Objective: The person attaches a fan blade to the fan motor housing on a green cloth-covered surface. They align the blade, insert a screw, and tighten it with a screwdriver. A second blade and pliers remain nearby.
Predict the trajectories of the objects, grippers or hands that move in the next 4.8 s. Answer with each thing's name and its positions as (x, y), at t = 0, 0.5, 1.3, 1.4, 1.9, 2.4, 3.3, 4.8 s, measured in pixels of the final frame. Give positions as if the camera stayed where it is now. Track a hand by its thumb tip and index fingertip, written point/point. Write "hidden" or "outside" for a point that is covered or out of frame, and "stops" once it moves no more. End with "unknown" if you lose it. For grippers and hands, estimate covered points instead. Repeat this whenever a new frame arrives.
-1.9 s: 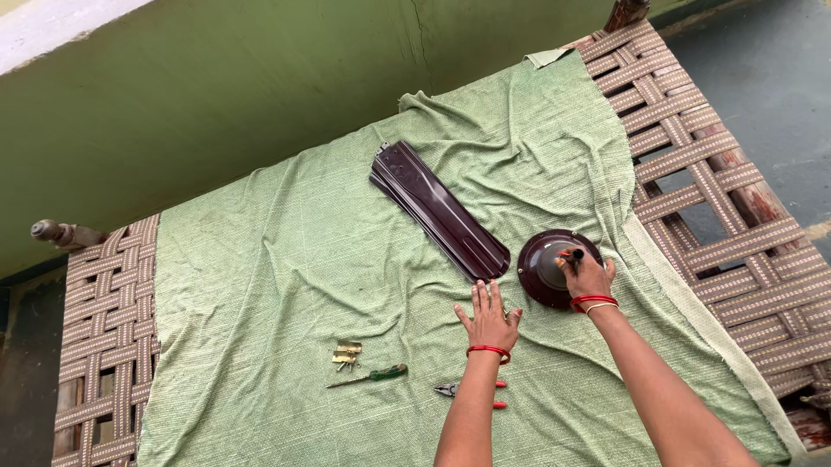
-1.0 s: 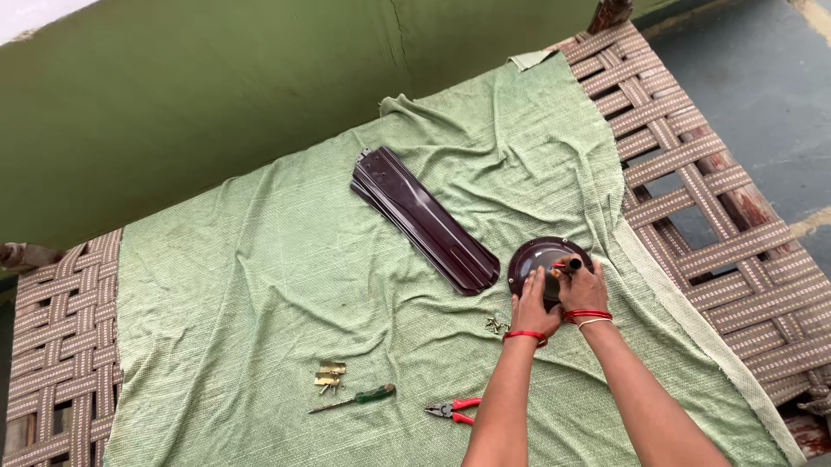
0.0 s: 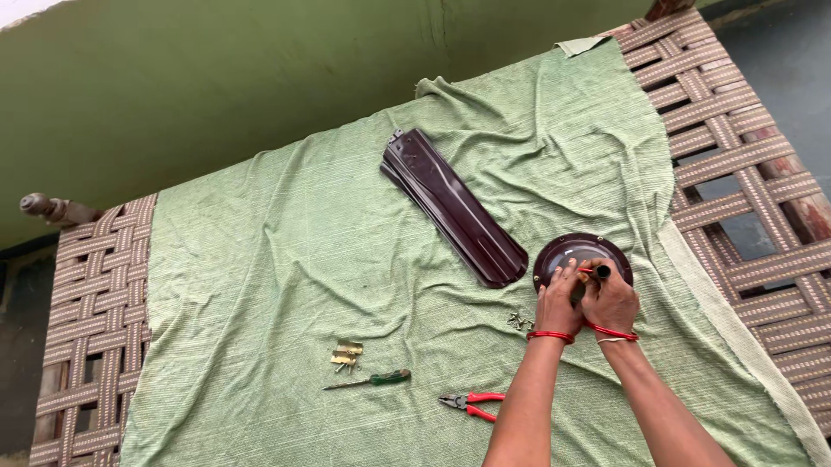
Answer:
maroon fan motor housing: (582, 274) (496, 280) (409, 260) (408, 262) (416, 269) (427, 269) (417, 254) (415, 252)
maroon fan blade: (457, 208) (457, 208) (457, 208) (457, 208) (457, 208) (457, 208) (463, 185) (500, 177)
stack of maroon fan blades: (449, 214) (449, 214) (449, 214) (449, 214) (449, 214) (449, 214) (456, 192) (496, 187)
left hand: (579, 298)/(585, 266) (514, 274)/(509, 258) (414, 255)/(414, 242) (416, 257)/(415, 248) (429, 267)/(425, 247) (438, 271)/(444, 253) (435, 245)/(419, 240) (424, 255)/(421, 252)
right hand: (585, 272)/(593, 266) (507, 272)/(507, 264) (408, 254)/(407, 241) (409, 256)/(408, 244) (442, 277)/(439, 254) (448, 299)/(468, 264) (489, 270)/(501, 245) (544, 252)/(549, 189)

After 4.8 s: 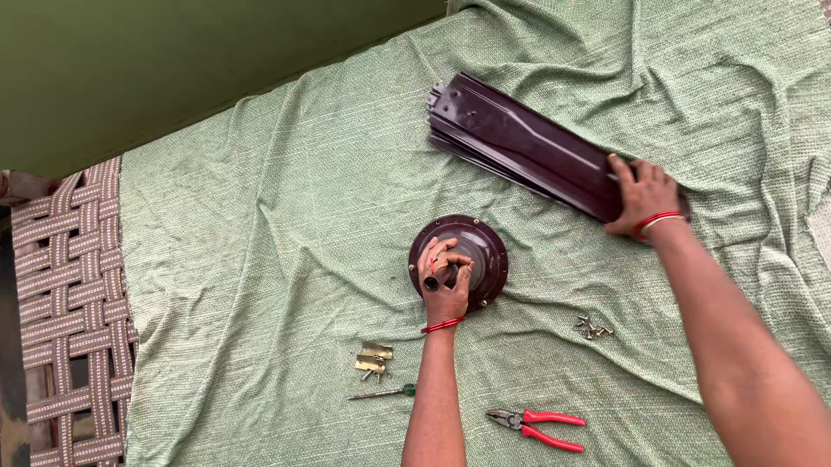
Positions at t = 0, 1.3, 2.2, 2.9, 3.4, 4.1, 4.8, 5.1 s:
maroon fan motor housing: (458, 262) (458, 263) (456, 265) (458, 272) (453, 289) (443, 283) (440, 264) (442, 262)
maroon fan blade: (556, 150) (602, 147) (597, 135) (597, 135) (597, 135) (597, 135) (597, 124) (602, 131)
stack of maroon fan blades: (549, 162) (600, 156) (600, 144) stops
left hand: (470, 266)/(466, 263) (472, 266)/(465, 266) (468, 265)/(463, 263) (475, 268)/(461, 247) (470, 268)/(406, 233) (479, 263)/(465, 252) stops
right hand: (606, 234)/(615, 155) (596, 194)/(604, 124) (599, 212)/(599, 179) (555, 320)/(549, 310) (464, 327)/(462, 317) (545, 199)/(554, 172) (566, 179)/(573, 146) (579, 168)/(586, 162)

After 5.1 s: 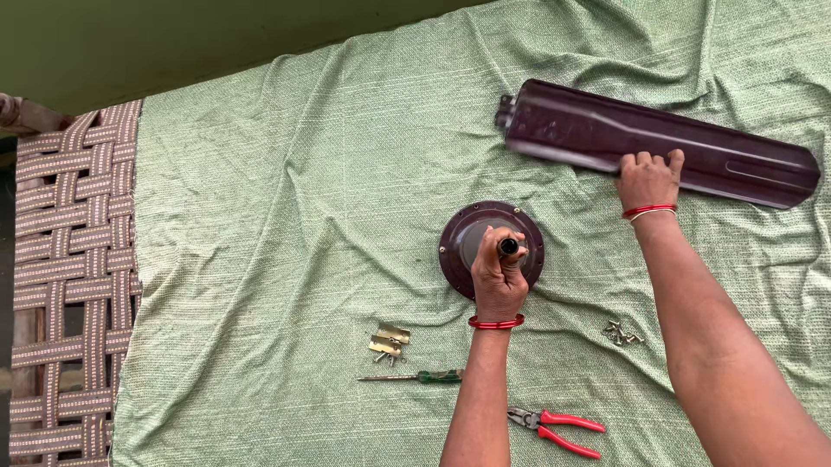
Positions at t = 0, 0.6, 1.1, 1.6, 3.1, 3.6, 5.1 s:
maroon fan motor housing: (491, 250) (496, 262) (502, 272) (504, 269) (503, 266) (505, 267) (488, 268)
maroon fan blade: (660, 140) (680, 174) (742, 237) (730, 279) (738, 285) (738, 285) (748, 276)
left hand: (523, 246)/(517, 238) (520, 250)/(517, 245) (521, 256)/(515, 255) (519, 252)/(514, 251) (523, 255)/(518, 253) (531, 259)/(525, 241) (545, 325)/(542, 288)
right hand: (624, 176)/(633, 171) (651, 186)/(655, 184) (719, 197)/(712, 195) (700, 238)/(688, 240) (577, 319)/(556, 249) (578, 324)/(553, 252) (584, 321)/(550, 257)

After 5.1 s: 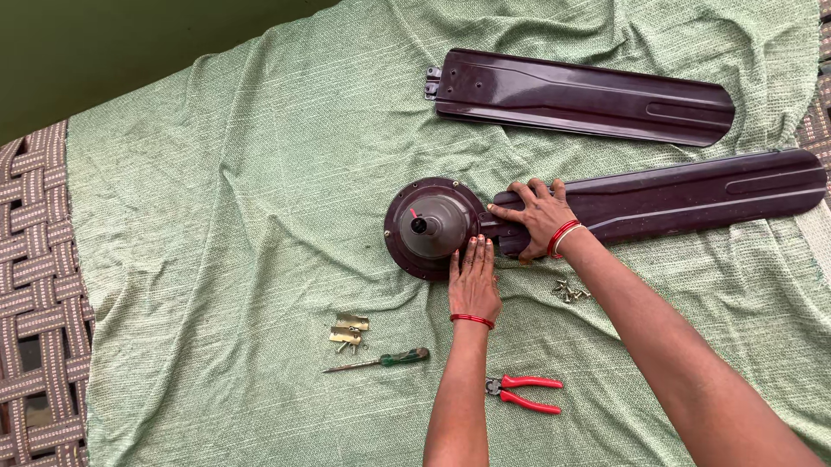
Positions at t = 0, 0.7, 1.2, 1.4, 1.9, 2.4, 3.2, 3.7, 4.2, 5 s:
small metal washer: hidden hidden hidden hidden hidden hidden hidden (561, 300) (510, 244) (488, 219)
right hand: (527, 267)/(490, 211) (525, 267)/(490, 209) (524, 268)/(491, 211) (525, 269)/(491, 212) (526, 273)/(493, 214) (529, 255)/(524, 219) (560, 293)/(563, 289) (556, 300)/(563, 298) (510, 245)/(514, 241) (490, 222)/(492, 216)

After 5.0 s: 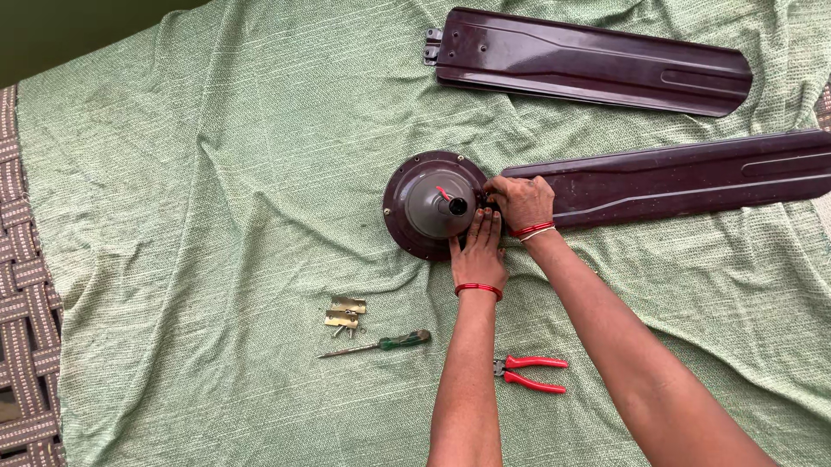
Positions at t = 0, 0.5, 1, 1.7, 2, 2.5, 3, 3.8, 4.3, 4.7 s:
small metal screw: hidden hidden (575, 262) (573, 262) (574, 264) (572, 264) (531, 222) (494, 201) stops
right hand: (487, 195)/(489, 189) (528, 197)/(531, 192) (577, 262)/(582, 257) (574, 266)/(577, 259) (580, 267)/(583, 262) (578, 268)/(572, 258) (534, 228)/(537, 214) (496, 204)/(497, 195) stops

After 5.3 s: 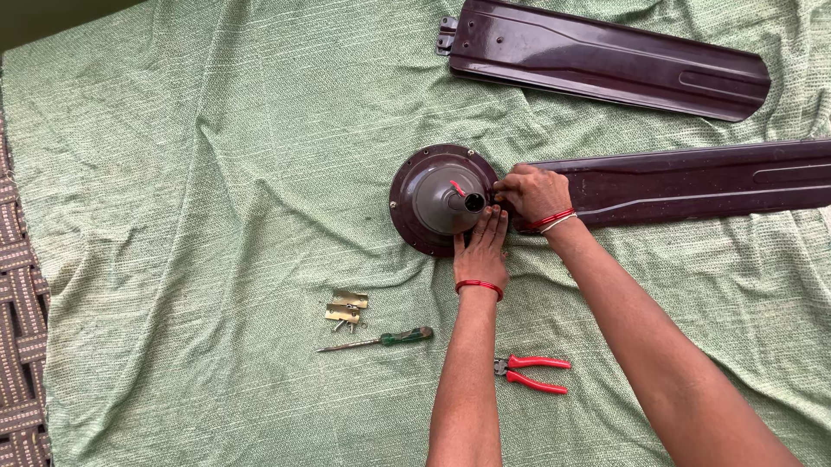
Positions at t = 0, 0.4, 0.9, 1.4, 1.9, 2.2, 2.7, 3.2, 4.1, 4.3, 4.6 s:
left hand: (502, 251)/(503, 211) (503, 252)/(504, 212) (504, 250)/(503, 211) (506, 250)/(505, 210) (507, 250)/(505, 211) (506, 251)/(505, 211) (507, 250)/(505, 210) (506, 249)/(505, 208) (474, 252)/(484, 226) (455, 246)/(462, 241) (458, 216)/(421, 185)

